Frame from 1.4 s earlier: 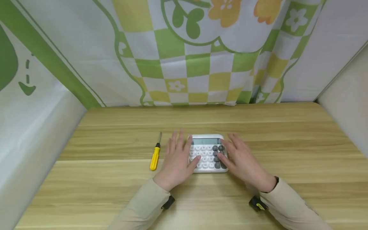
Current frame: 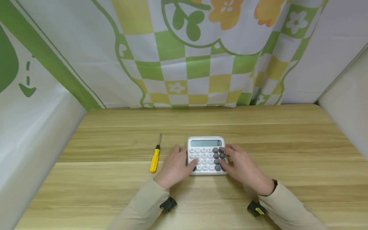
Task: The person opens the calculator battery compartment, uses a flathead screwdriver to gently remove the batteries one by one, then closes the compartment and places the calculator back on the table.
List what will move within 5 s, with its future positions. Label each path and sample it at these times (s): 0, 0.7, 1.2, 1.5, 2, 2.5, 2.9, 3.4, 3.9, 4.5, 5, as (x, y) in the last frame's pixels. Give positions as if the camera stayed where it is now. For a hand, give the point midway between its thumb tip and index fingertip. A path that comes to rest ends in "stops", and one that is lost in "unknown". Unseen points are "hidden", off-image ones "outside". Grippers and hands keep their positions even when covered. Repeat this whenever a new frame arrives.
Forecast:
white calculator: (206, 156) (206, 156) (206, 155) (207, 154) (207, 153) (207, 151) (206, 150) (205, 148) (207, 146) (211, 143) (210, 144)
left hand: (187, 157) (188, 155) (188, 152) (189, 151) (190, 147) (192, 144) (193, 140) (193, 141) (198, 146) (198, 142) (193, 139)
right hand: (214, 153) (211, 154) (210, 155) (210, 154) (209, 151) (206, 148) (204, 148) (204, 146) (205, 143) (210, 138) (214, 142)

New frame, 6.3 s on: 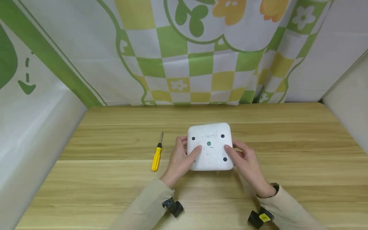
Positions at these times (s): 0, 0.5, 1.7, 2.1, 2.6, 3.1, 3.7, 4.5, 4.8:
right hand: (219, 143) (220, 145) (218, 150) (218, 151) (216, 152) (216, 153) (216, 147) (203, 141) (203, 140)

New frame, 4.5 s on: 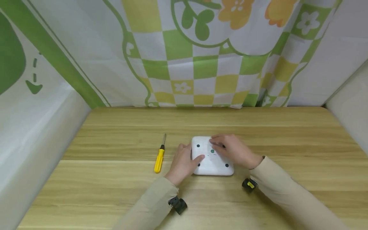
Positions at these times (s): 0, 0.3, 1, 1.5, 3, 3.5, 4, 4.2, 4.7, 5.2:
white battery cover: (209, 141) (209, 141) (207, 141) (207, 141) (226, 135) (239, 138) (239, 140) (240, 141) stops
right hand: (206, 143) (206, 142) (207, 144) (208, 145) (222, 135) (234, 139) (236, 141) (237, 142) stops

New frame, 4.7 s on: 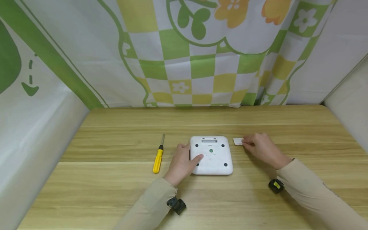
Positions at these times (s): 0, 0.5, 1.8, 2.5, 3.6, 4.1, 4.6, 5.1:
left hand: (192, 149) (192, 148) (192, 149) (193, 149) (189, 152) (165, 148) (159, 148) (155, 152)
right hand: (237, 142) (237, 143) (219, 149) (216, 154) stops

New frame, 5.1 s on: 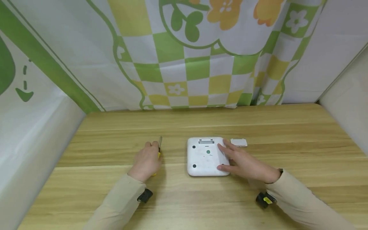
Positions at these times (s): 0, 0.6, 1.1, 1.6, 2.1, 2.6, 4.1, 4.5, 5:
yellow-handled screwdriver: (159, 153) (160, 146) (166, 142) (175, 144) (182, 145) (184, 144) (185, 138) stops
left hand: (152, 154) (154, 153) (160, 145) (172, 144) (179, 145) (181, 144) (181, 138) stops

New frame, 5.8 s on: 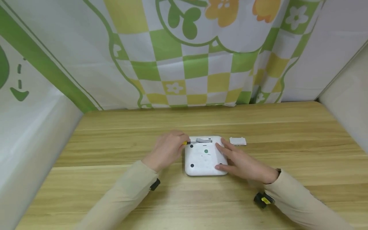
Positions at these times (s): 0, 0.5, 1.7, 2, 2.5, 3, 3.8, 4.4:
yellow-handled screwdriver: (185, 143) (192, 144) (185, 144) (182, 147) (172, 153) (162, 154) (150, 156) (150, 155)
small gray battery: (203, 141) (203, 140) (193, 113) stops
left hand: (182, 144) (189, 144) (181, 142) (179, 144) (169, 152) (158, 155) (146, 156) (144, 157)

